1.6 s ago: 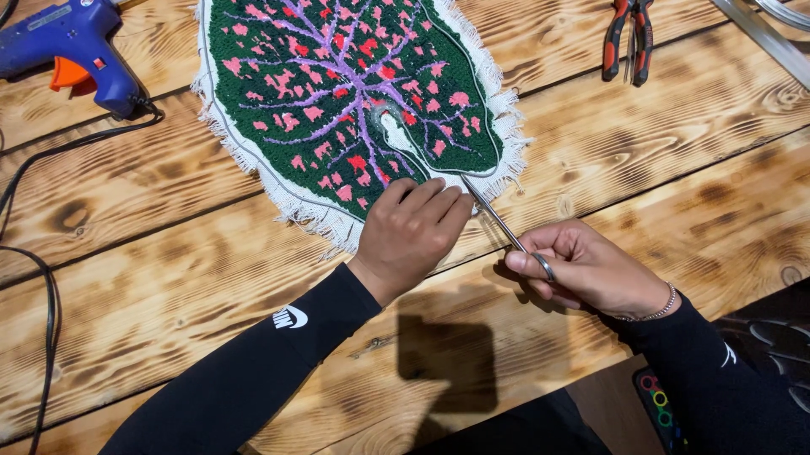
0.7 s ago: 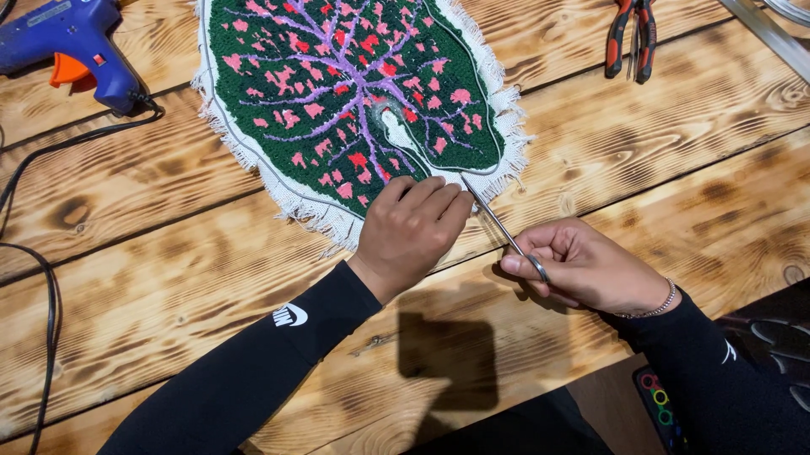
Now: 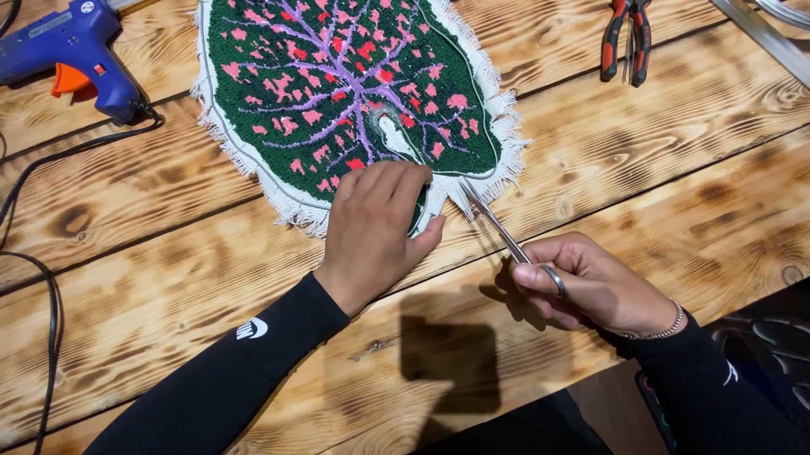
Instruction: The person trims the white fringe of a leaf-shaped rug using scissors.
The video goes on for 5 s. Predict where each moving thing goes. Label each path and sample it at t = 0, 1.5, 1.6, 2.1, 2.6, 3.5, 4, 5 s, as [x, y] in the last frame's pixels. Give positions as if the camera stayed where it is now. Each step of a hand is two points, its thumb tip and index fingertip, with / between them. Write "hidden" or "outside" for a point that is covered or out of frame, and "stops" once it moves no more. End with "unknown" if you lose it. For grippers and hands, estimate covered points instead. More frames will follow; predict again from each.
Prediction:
green leaf-shaped rug with purple veins and white fringe: [354, 83] [334, 94] [327, 95] [314, 100] [310, 105] [308, 108] stops
small silver scissors: [510, 243] [505, 243] [503, 241] [475, 229] [466, 223] [469, 220] [469, 215] [465, 212]
left hand: [439, 219]/[426, 176] [394, 243]/[385, 220] [380, 244]/[378, 220] [391, 235]/[387, 224] [383, 232]/[381, 234] [376, 231]/[371, 244] [376, 234]/[371, 246] [381, 238]/[371, 245]
right hand: [519, 271]/[538, 303] [519, 267]/[544, 290] [518, 264]/[546, 283] [493, 250]/[531, 258] [492, 245]/[530, 243] [493, 241]/[526, 232] [490, 238]/[522, 225] [489, 233]/[525, 218]

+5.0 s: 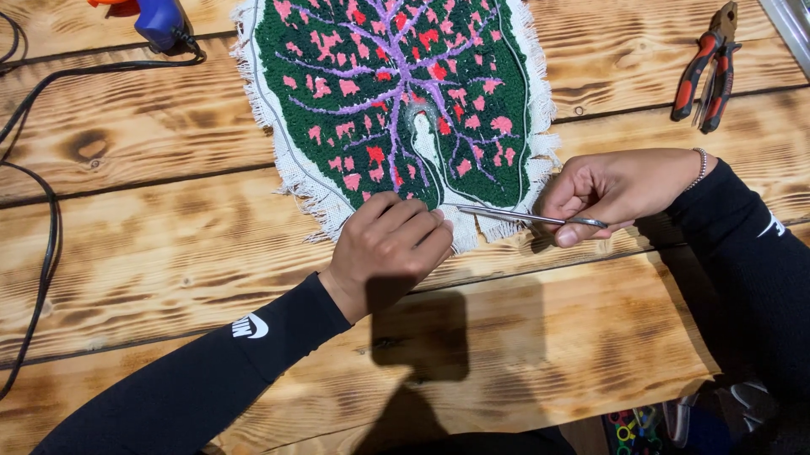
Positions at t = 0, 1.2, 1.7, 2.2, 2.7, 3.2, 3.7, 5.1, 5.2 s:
small silver scissors: [534, 217] [532, 218] [536, 221] [538, 239] [497, 281] [488, 273] [480, 273] stops
left hand: [445, 225]/[432, 229] [447, 228]/[433, 232] [447, 229]/[434, 233] [442, 238]/[447, 223] [454, 244]/[435, 240] [461, 230]/[444, 225] [464, 223]/[444, 224] stops
right hand: [558, 244]/[597, 237] [563, 242]/[603, 235] [557, 247]/[599, 239] [572, 277]/[580, 304] [514, 301]/[496, 342] [491, 298]/[465, 329] [479, 291]/[463, 330] [469, 289]/[473, 332] [470, 290]/[472, 331]

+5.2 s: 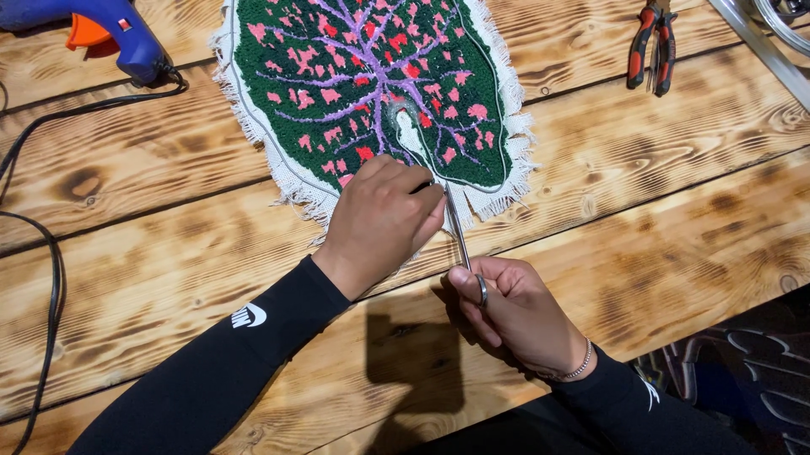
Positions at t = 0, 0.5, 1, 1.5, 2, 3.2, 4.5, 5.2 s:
green leaf-shaped rug with purple veins and white fringe: [380, 76] [380, 76] [382, 75] [380, 73] [364, 79] [360, 104] [360, 109] [359, 111]
small silver scissors: [462, 248] [468, 249] [468, 246] [533, 213] [533, 40] outside outside outside
left hand: [445, 204]/[428, 207] [445, 204]/[427, 207] [445, 204]/[430, 206] [459, 236]/[444, 192] [448, 262]/[435, 202] [237, 62]/[202, 30] [219, 54]/[220, 45] [217, 58]/[218, 44]
right hand: [459, 268]/[467, 306] [467, 268]/[468, 308] [462, 266]/[470, 303] [518, 249]/[513, 272] [517, 135]/[511, 146] [536, 57]/[562, 29] [448, 61]/[451, 40] [463, 69]/[447, 42]

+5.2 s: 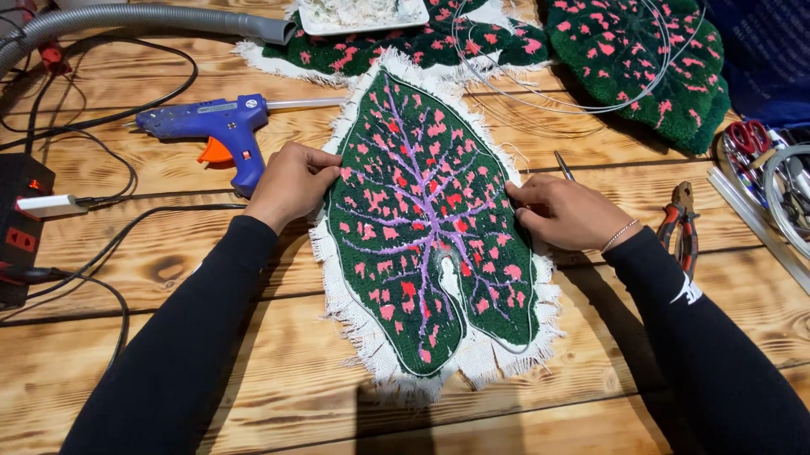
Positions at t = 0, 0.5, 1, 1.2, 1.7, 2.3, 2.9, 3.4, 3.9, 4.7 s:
left hand: [336, 172]/[337, 162] [339, 191]/[346, 163] [334, 178]/[331, 169] [335, 177]/[333, 169] [345, 183]/[341, 173] [371, 268]/[347, 170] [350, 277]/[357, 227] [352, 274]/[354, 259] [348, 264]/[349, 254] [351, 250]/[353, 238]
right hand: [522, 210]/[510, 187] [523, 231]/[510, 192] [524, 230]/[512, 185] [523, 231]/[510, 185] [469, 242]/[512, 211] [446, 260]/[505, 192] [454, 284]/[474, 178] [449, 263]/[475, 179] [452, 281]/[475, 182] [451, 283]/[475, 182]

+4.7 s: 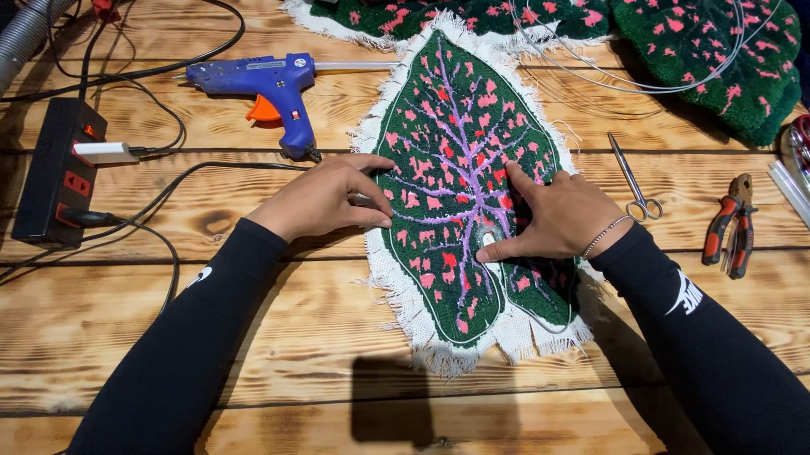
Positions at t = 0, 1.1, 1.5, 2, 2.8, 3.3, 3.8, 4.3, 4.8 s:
green leaf-shaped rug with purple veins and white fringe: [472, 197] [473, 198] [472, 196] [470, 194] [468, 198] [466, 201] [472, 178] [472, 189] [483, 191]
left hand: [387, 226]/[390, 214] [386, 231]/[381, 190] [394, 241]/[386, 191] [398, 268]/[398, 180] [419, 295]/[426, 192] [424, 297]/[417, 198] [426, 293]/[388, 235] [426, 291]/[416, 238] [435, 293]/[419, 211]
right hand: [487, 267]/[517, 165] [485, 267]/[518, 165] [484, 267]/[517, 165] [482, 267]/[515, 166] [479, 264]/[511, 162] [370, 140]/[388, 101] [298, 150]/[299, 114] [292, 140]/[300, 119] [369, 156]/[369, 111]

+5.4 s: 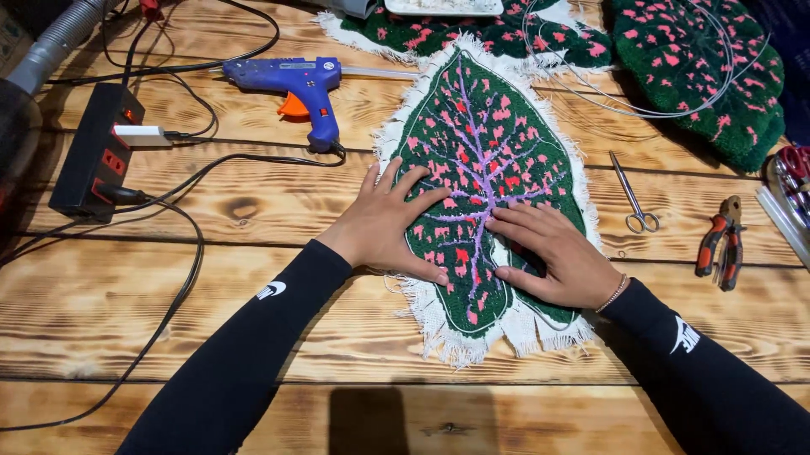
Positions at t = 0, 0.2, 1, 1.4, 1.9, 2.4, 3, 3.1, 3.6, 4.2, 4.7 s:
green leaf-shaped rug with purple veins and white fringe: [487, 197] [487, 198] [477, 229] [477, 229] [471, 220] [467, 217] [468, 217] [468, 216] [464, 217] stops
left hand: [440, 286]/[447, 192] [438, 286]/[446, 192] [443, 238]/[429, 204] [446, 230]/[449, 191] [437, 194]/[444, 159] [359, 220]/[356, 190] [350, 216]/[363, 197] [348, 214]/[362, 197] [349, 221]/[366, 194] [353, 227]/[366, 196] [351, 228]/[363, 192]
right hand: [502, 276]/[489, 222] [499, 276]/[488, 223] [456, 326]/[449, 262] [436, 325]/[426, 258] [405, 290]/[408, 230] [402, 290]/[397, 240] [409, 293]/[400, 251] stops

